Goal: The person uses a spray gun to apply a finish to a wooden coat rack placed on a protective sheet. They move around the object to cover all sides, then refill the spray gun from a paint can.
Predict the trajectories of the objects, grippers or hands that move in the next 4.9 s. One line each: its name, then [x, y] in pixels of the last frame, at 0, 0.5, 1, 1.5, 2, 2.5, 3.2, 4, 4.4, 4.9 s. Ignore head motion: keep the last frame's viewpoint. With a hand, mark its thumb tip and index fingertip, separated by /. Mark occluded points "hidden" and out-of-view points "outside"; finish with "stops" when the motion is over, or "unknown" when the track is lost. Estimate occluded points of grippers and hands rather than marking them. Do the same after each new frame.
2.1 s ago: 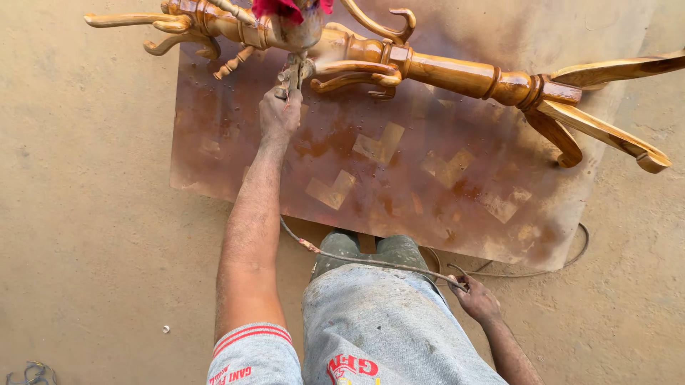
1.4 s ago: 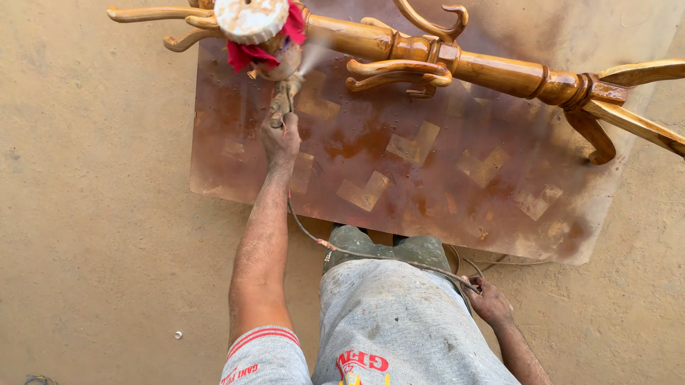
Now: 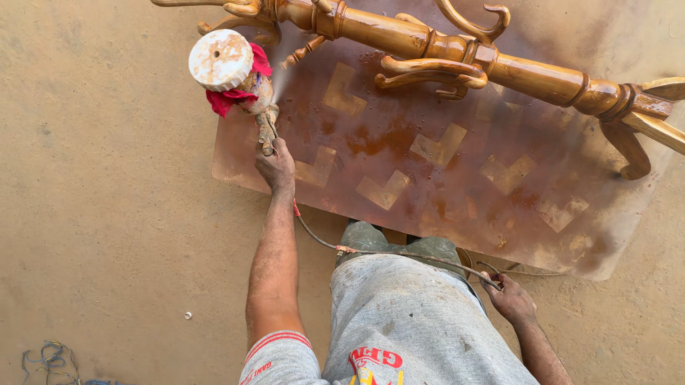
spray gun with white cup and red cloth: [249, 94] [265, 76] [260, 62] [243, 71] [245, 88] [234, 98] [232, 84] [161, 71] [184, 37] [192, 13]
air hose: [385, 253] [386, 256] [379, 260] [380, 250] [381, 252] [385, 262] [383, 258] [319, 253] [291, 248] [265, 243]
left hand: [275, 137]/[272, 138] [287, 127]/[293, 132] [279, 115]/[286, 122] [266, 111]/[268, 116] [268, 127]/[269, 132] [261, 138]/[260, 136] [257, 118]/[257, 115] [183, 105]/[188, 112] [187, 69]/[191, 79] [196, 52]/[198, 69]
right hand: [477, 275]/[491, 276] [476, 276]/[488, 279] [469, 276]/[482, 272] [474, 277]/[487, 274] [476, 278]/[488, 273] [483, 280]/[497, 276] [483, 300]/[494, 297] [401, 288]/[415, 285] [357, 278]/[373, 277] [318, 296]/[332, 298]

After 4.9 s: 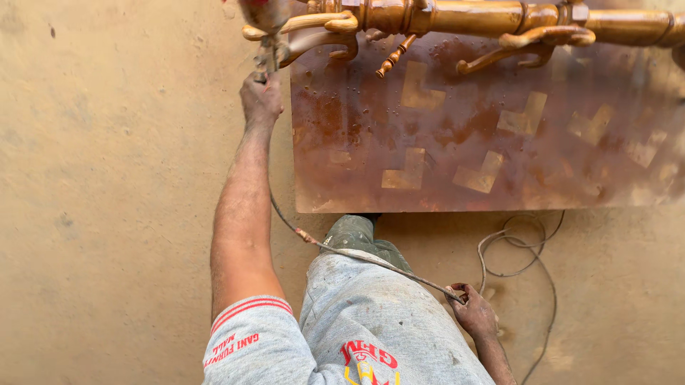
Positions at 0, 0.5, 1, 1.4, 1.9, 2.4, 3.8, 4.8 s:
spray gun with white cup and red cloth: [267, 24] [224, 49] [262, 48] [186, 61] [186, 23] outside outside outside
air hose: [360, 257] [313, 279] [310, 246] [301, 234] [287, 215] [260, 200] [229, 152] [197, 154]
left hand: [274, 67]/[274, 86] [234, 112]/[235, 111] [254, 102]/[251, 101] [200, 119]/[200, 123] [197, 95]/[203, 105] [242, 18]/[242, 27] outside outside
right hand: [445, 290]/[455, 289] [389, 303]/[399, 300] [377, 285]/[392, 283] [375, 267]/[392, 266] [363, 250]/[379, 250] [306, 265]/[322, 268] [233, 240]/[246, 246] [246, 236]/[263, 238]

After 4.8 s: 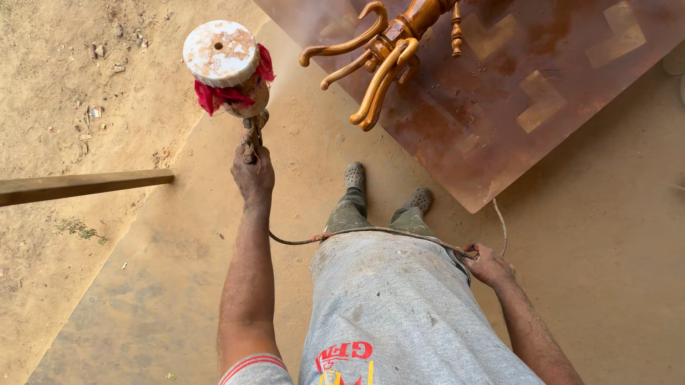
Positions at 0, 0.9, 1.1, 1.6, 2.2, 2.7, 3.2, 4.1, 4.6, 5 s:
spray gun with white cup and red cloth: [244, 98] [303, 80] [294, 85] [281, 56] [303, 10] outside outside outside outside outside
air hose: [366, 229] [345, 229] [339, 226] [331, 206] [296, 187] [290, 145] [271, 115] [253, 92] [250, 93] [257, 89]
left hand: [259, 147]/[255, 147] [290, 120]/[288, 120] [282, 127]/[279, 128] [266, 102]/[268, 108] [276, 48]/[277, 52] [281, 18]/[281, 21] outside outside outside outside
right hand: [458, 258]/[468, 251] [400, 299]/[406, 301] [395, 292]/[398, 294] [387, 262]/[390, 266] [317, 235]/[321, 243] [294, 203]/[300, 216] [257, 168]/[255, 182] [227, 147]/[229, 158] [226, 148]/[227, 163] [222, 147]/[219, 160]

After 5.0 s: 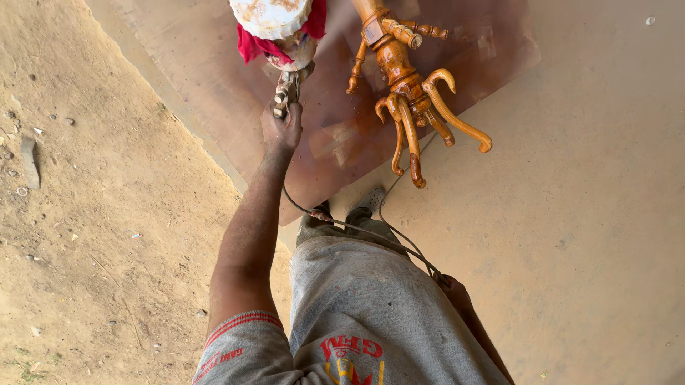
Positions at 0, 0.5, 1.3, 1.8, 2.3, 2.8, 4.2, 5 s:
spray gun with white cup and red cloth: [288, 51] [272, 36] [295, 7] outside outside outside outside outside
air hose: [362, 230] [356, 241] [359, 217] [370, 217] [384, 208] [372, 202] [353, 188] [348, 220]
left hand: [294, 103]/[292, 101] [280, 86]/[278, 89] [306, 60]/[300, 62] [377, 35]/[359, 34] outside [360, 2]/outside outside [270, 38]/[269, 48]
right hand: [431, 272]/[433, 279] [432, 278]/[436, 281] [433, 263]/[435, 269] [432, 242]/[435, 245] [440, 239]/[440, 246] [442, 229]/[444, 234] [432, 226]/[437, 225] [433, 230]/[439, 230]

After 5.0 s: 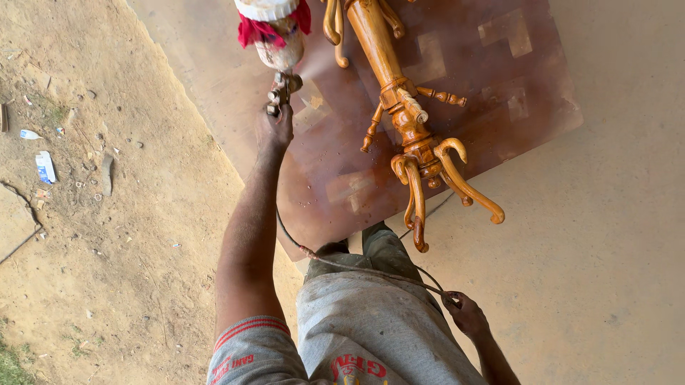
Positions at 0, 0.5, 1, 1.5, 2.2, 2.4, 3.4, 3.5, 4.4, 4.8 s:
spray gun with white cup and red cloth: [279, 49] [279, 84] [314, 170] [296, 180] [238, 158] [223, 152] outside outside outside outside
air hose: [353, 268] [346, 275] [343, 296] [339, 325] [248, 290] [211, 292] [205, 199] [202, 195] [153, 88] [148, 82]
left hand: [286, 104]/[286, 111] [284, 138]/[287, 144] [297, 220]/[299, 225] [296, 230]/[302, 232] [227, 199]/[232, 199] [206, 192]/[212, 192] [163, 45]/[167, 52] [162, 39]/[169, 45] outside outside
right hand: [438, 295]/[448, 294] [423, 316]/[433, 315] [412, 337]/[422, 336] [390, 358]/[392, 361] [300, 315]/[299, 327] [251, 321]/[253, 332] [243, 254]/[240, 266] [240, 252]/[243, 261] [189, 189]/[205, 201] [195, 163]/[212, 180]

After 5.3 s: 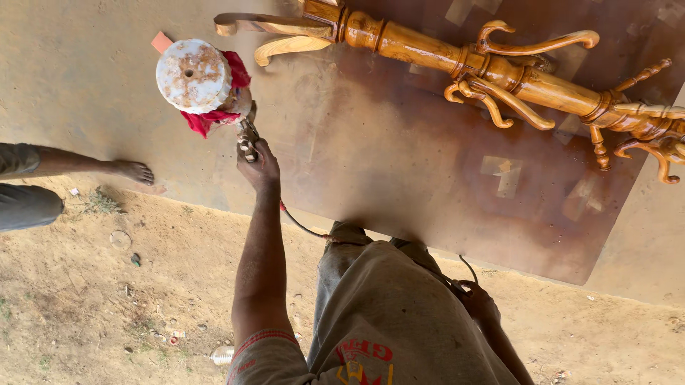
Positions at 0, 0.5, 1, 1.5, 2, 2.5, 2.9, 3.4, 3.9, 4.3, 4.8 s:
spray gun with white cup and red cloth: [223, 102] [332, 77] [428, 66] [477, 52] [594, 22] [578, 2] [618, 79] [649, 79] outside [641, 106] [583, 112]
air hose: [348, 242] [413, 276] [406, 276] [392, 260] [401, 244] [381, 248] [400, 248] [419, 255] [458, 273] [466, 287] [470, 286]
left hand: [255, 135]/[256, 138] [332, 137]/[333, 143] [399, 120]/[395, 118] [448, 110]/[441, 113] [602, 31]/[571, 46] [516, 64]/[497, 72] [591, 103]/[572, 110] [616, 107]/[596, 110] [654, 130]/[627, 139] [580, 158]/[565, 160] [542, 163]/[530, 167]
right hand: [450, 282]/[460, 282] [441, 287]/[453, 290] [442, 295]/[451, 297] [445, 304]/[452, 301] [455, 304]/[463, 298] [457, 304]/[462, 299] [468, 316]/[474, 313] [492, 331]/[499, 327] [541, 337]/[542, 333] [553, 340]/[554, 336] [575, 345]/[579, 344]

